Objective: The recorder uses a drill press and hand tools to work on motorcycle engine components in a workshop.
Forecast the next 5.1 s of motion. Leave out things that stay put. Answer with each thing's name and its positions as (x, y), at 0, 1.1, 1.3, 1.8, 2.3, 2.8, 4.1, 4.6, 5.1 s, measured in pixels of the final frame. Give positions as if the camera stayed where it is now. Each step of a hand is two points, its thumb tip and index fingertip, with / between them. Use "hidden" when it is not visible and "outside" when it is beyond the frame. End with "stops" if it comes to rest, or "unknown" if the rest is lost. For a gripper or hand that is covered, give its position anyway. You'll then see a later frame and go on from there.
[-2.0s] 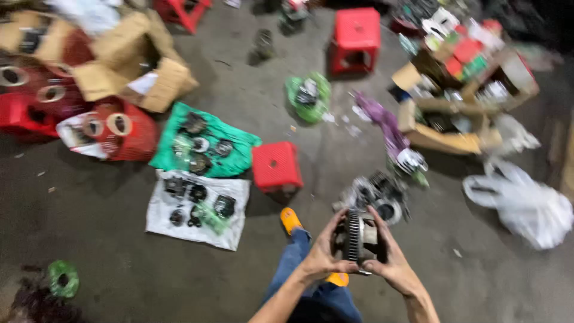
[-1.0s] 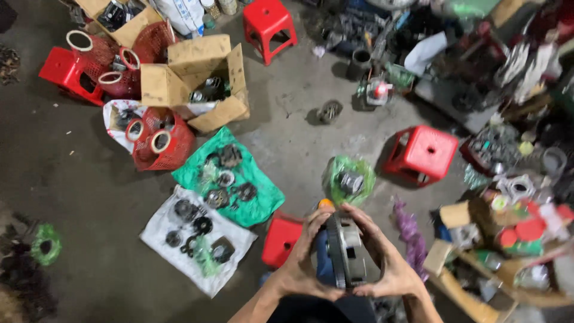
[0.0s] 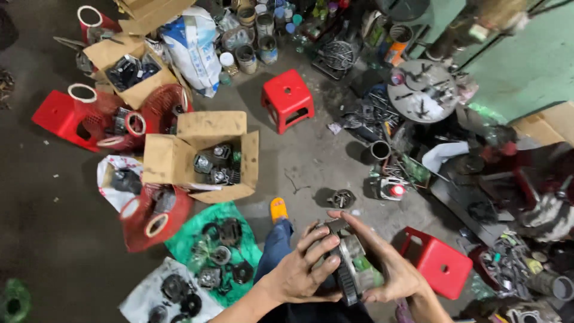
round metal clutch gear assembly: (350, 263) (293, 44) (291, 32) (293, 45) (307, 34) (304, 41) (305, 30) hidden hidden
long steel wrench: hidden hidden hidden hidden hidden (403, 19) (404, 106) stops
left hand: (343, 295)/(339, 262) (280, 41)/(289, 47) (280, 27)/(290, 34) (284, 47)/(289, 52) (299, 30)/(308, 34) (297, 30)/(305, 35) (295, 19)/(302, 24) (314, 77)/(314, 67) (304, 91)/(308, 83)
right hand: (365, 304)/(342, 214) (342, 59)/(341, 61) (337, 49)/(337, 51) (281, 71)/(281, 72) (335, 81)/(336, 85) (398, 33)/(395, 34) (360, 65)/(364, 67) (336, 58)/(338, 58) (330, 69)/(332, 72)

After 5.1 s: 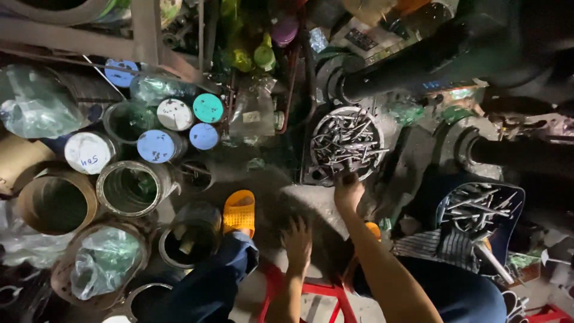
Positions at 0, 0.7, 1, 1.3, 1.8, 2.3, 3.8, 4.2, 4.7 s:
metal chuck key: hidden hidden (439, 188) outside outside (571, 189) hidden hidden hidden
left hand: (308, 236)/(307, 216) (315, 196)/(306, 187) (347, 164)/(345, 156) outside (572, 258)/outside (558, 242)/(531, 228) (324, 164)/(323, 166) (332, 158)/(332, 153) (321, 152)/(318, 154)
right hand: (337, 173)/(342, 175) (357, 145)/(361, 146) (467, 196)/(461, 188) outside outside outside (353, 172)/(352, 165) (351, 170)/(353, 165) (361, 145)/(363, 139)

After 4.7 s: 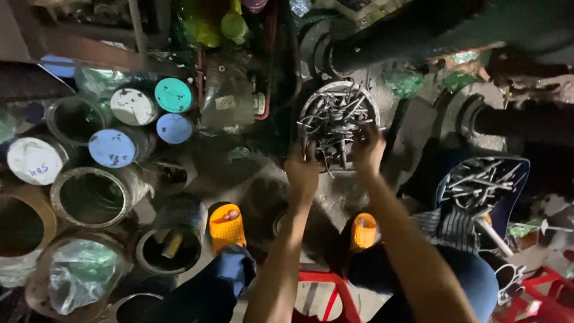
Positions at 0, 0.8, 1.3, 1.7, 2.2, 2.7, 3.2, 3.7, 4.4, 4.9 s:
thin drill bit: hidden hidden (471, 184) outside outside outside (566, 318) hidden hidden outside
left hand: (311, 144)/(309, 145) (335, 133)/(327, 124) (463, 190)/(479, 163) outside/(571, 194) outside outside outside (539, 282)/(542, 273) outside outside
right hand: (357, 132)/(358, 125) (377, 141)/(377, 142) (489, 180)/(494, 171) outside outside outside outside/(571, 284) outside outside outside

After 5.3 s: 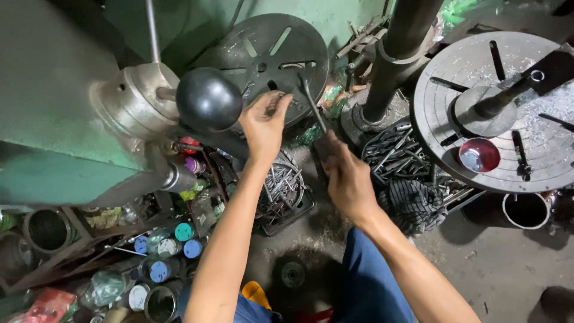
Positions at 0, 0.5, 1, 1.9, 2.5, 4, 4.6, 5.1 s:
long steel wrench: (317, 115) (316, 125) (312, 129) (314, 128) (344, 167) (268, 298) (507, 198) (545, 147)
thin drill bit: (287, 98) (280, 106) (278, 110) (269, 113) (278, 167) hidden (264, 271) (253, 242)
left hand: (288, 98)/(285, 97) (276, 107)/(275, 106) (271, 113)/(272, 108) (268, 114)/(267, 115) (261, 171)/(263, 167) (252, 317)/outside (251, 276)/(251, 274) (240, 254)/(243, 242)
right hand: (335, 162)/(334, 133) (331, 168)/(329, 145) (329, 170)/(325, 150) (330, 173)/(330, 150) (348, 210)/(357, 188) outside/(280, 303) (503, 233)/(518, 221) (557, 189)/(560, 174)

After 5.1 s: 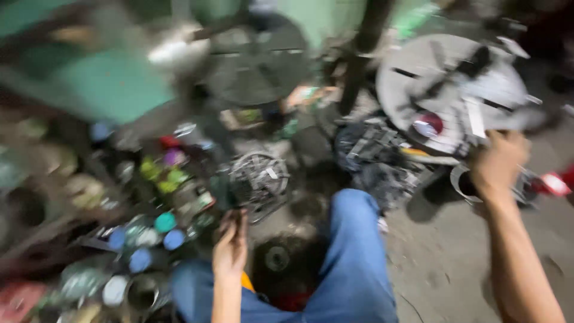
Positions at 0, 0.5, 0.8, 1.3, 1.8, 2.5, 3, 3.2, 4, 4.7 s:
thin drill bit: (240, 214) (220, 146) (216, 142) hidden hidden hidden hidden hidden hidden hidden
left hand: (228, 224)/(231, 214) (221, 151)/(226, 146) (221, 145)/(222, 139) (216, 141)/(209, 141) (211, 141)/(201, 136) (185, 149)/(185, 149) (78, 40)/(60, 20) (77, 37)/(61, 23) (162, 134)/(143, 115) (199, 168)/(181, 154)
right hand: (485, 152)/(487, 139) (232, 137)/(228, 114) (224, 90)/(223, 81) (232, 88)/(234, 76) (219, 91)/(224, 78) (188, 142)/(185, 121) (190, 139)/(190, 116) (186, 139)/(181, 117) (182, 132)/(175, 110) (277, 165)/(273, 168)

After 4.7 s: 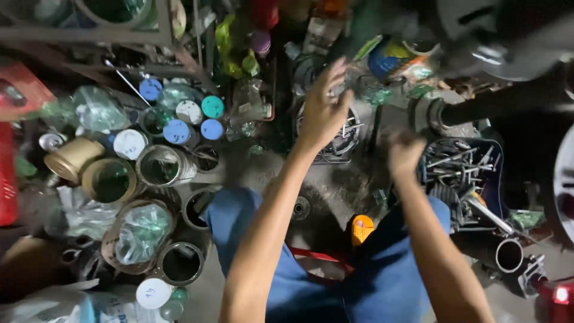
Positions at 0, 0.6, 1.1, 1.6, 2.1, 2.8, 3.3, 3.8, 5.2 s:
metal chuck key: hidden hidden hidden hidden (494, 113) (477, 74) (410, 77) (373, 78) (375, 78)
left hand: (350, 91)/(342, 58) (292, 76)/(294, 65) (310, 74)/(312, 64) (327, 69)/(328, 63) (499, 103)/(499, 15) (477, 69)/(457, 64) (397, 41)/(418, 55) (366, 46)/(380, 39) (365, 48)/(385, 48)
right hand: (395, 136)/(389, 137) (340, 144)/(344, 141) (340, 103)/(347, 90) (354, 135)/(357, 133) (489, 122)/(495, 113) (471, 81)/(478, 68) outside outside/(573, 46) outside/(555, 38)

